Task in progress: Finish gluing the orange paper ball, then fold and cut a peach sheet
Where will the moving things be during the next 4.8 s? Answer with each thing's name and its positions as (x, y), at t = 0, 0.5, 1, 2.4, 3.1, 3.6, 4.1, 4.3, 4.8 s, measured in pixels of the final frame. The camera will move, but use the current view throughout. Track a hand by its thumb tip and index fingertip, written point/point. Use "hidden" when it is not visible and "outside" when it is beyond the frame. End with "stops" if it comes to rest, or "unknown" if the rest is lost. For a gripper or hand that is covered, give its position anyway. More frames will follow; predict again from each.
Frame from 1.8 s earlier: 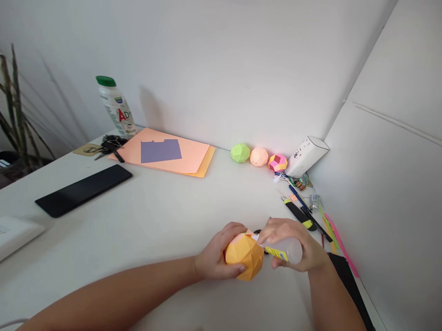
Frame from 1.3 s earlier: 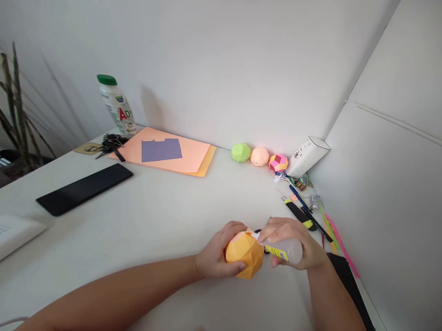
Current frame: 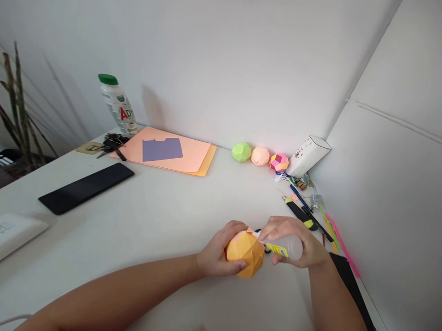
orange faceted paper ball: (245, 255) (245, 254) (246, 254) (247, 254) (247, 254) (250, 246) stops
translucent glue bottle with yellow label: (282, 246) (281, 242) (282, 247) (283, 253) (278, 255) (303, 223) (287, 215) (285, 215) (287, 222)
left hand: (246, 267)/(252, 233) (246, 266)/(252, 232) (247, 263)/(252, 232) (247, 263)/(252, 232) (247, 267)/(253, 232) (248, 271)/(251, 230) (249, 267)/(251, 236) (250, 270)/(252, 238) (249, 272)/(254, 243)
right hand: (273, 266)/(271, 244) (277, 265)/(269, 236) (281, 259)/(276, 246) (282, 261)/(269, 247) (297, 275)/(276, 284) (308, 232)/(319, 228) (286, 222)/(294, 223) (282, 222)/(288, 217) (276, 223)/(286, 217)

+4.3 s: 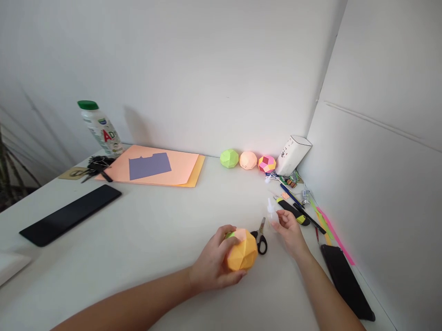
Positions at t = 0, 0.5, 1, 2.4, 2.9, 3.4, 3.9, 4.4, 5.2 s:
left hand: (243, 272)/(242, 240) (243, 275)/(244, 244) (243, 272)/(247, 245) (241, 277)/(242, 238) (242, 282)/(247, 244) (241, 273)/(245, 233) (239, 281)/(242, 229) (244, 287)/(242, 232) (240, 268)/(241, 228)
right hand: (272, 220)/(278, 215) (268, 222)/(277, 215) (267, 222)/(276, 212) (253, 261)/(253, 232) (246, 274)/(242, 237) (244, 268)/(245, 237) (247, 268)/(244, 232) (246, 267)/(248, 239) (255, 264)/(253, 228)

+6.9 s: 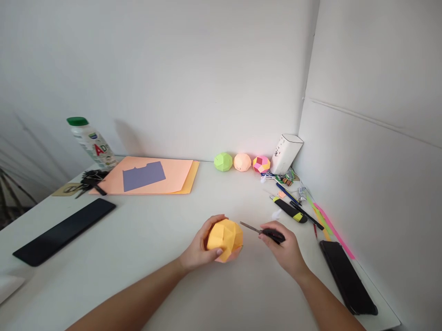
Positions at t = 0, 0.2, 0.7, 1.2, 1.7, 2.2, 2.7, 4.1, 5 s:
orange faceted paper ball: (225, 241) (225, 242) (225, 237) (224, 237) (224, 237) (224, 238) (223, 239) (226, 243) (231, 253)
black-handled scissors: (266, 233) (271, 230) (266, 241) (261, 246) (258, 247) (252, 247) (259, 239) (262, 237) (252, 242)
left hand: (223, 249)/(225, 218) (224, 252)/(227, 220) (228, 251)/(222, 219) (229, 253)/(220, 220) (232, 254)/(220, 223) (232, 252)/(221, 222) (232, 250)/(220, 225) (218, 232)/(224, 223) (234, 260)/(237, 233)
right hand: (261, 233)/(261, 229) (269, 228)/(271, 227) (267, 243)/(266, 244) (264, 249)/(262, 249) (263, 250)/(260, 247) (260, 252)/(255, 249) (262, 240)/(264, 241) (264, 237)/(271, 237) (258, 238)/(264, 235)

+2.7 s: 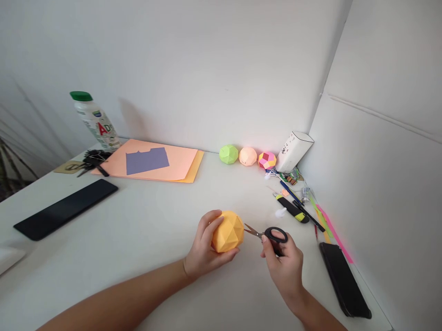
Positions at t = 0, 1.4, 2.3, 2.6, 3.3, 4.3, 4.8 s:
orange faceted paper ball: (227, 233) (228, 236) (234, 247) (235, 250) stops
black-handled scissors: (268, 237) (270, 235) (260, 240) (262, 247) (275, 231) (260, 246) (260, 246)
left hand: (234, 244)/(226, 218) (222, 225)/(228, 216) (236, 254)/(241, 228) (237, 256)/(243, 230) (238, 255)/(241, 230) (235, 255)/(243, 236) (223, 235)/(237, 226)
right hand: (266, 237)/(268, 238) (268, 234)/(275, 236) (262, 235)/(267, 232) (261, 246)/(264, 246) (274, 229)/(279, 229) (247, 256)/(245, 247) (238, 267)/(243, 226)

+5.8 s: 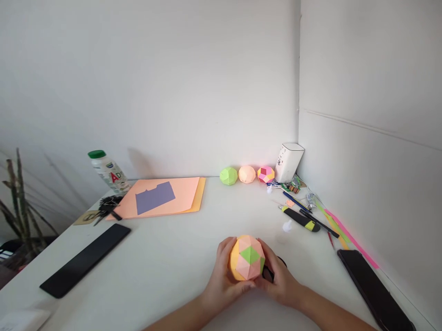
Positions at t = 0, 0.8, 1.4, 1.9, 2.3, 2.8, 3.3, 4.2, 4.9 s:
translucent glue bottle with yellow label: (287, 227) (287, 227) (287, 227) (287, 227) (287, 227) (287, 227) (287, 227) (298, 216) (265, 211)
left hand: (250, 284)/(237, 240) (249, 279)/(241, 246) (249, 283)/(247, 252) (247, 273)/(246, 250) (247, 275)/(243, 248) (252, 286)/(241, 244) (248, 278)/(241, 246) (249, 282)/(243, 246) (248, 278)/(240, 243)
right hand: (257, 280)/(256, 240) (269, 264)/(259, 241) (263, 275)/(257, 244) (263, 273)/(259, 243) (263, 272)/(258, 243) (266, 269)/(261, 241) (300, 239)/(293, 245) (311, 209)/(304, 207) (269, 197)/(268, 198)

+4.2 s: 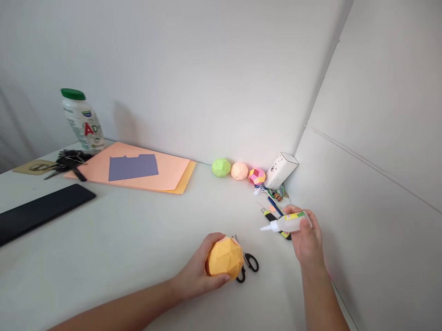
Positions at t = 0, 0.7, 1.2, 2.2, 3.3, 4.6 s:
translucent glue bottle with yellow label: (289, 222) (260, 210) (261, 213) (248, 216) stops
left hand: (226, 275)/(226, 240) (225, 272)/(223, 236) stops
right hand: (302, 218)/(293, 216) (268, 198)/(263, 199) (266, 201)/(262, 200) (248, 207)/(248, 204) (246, 205)/(246, 206) (244, 207)/(244, 207)

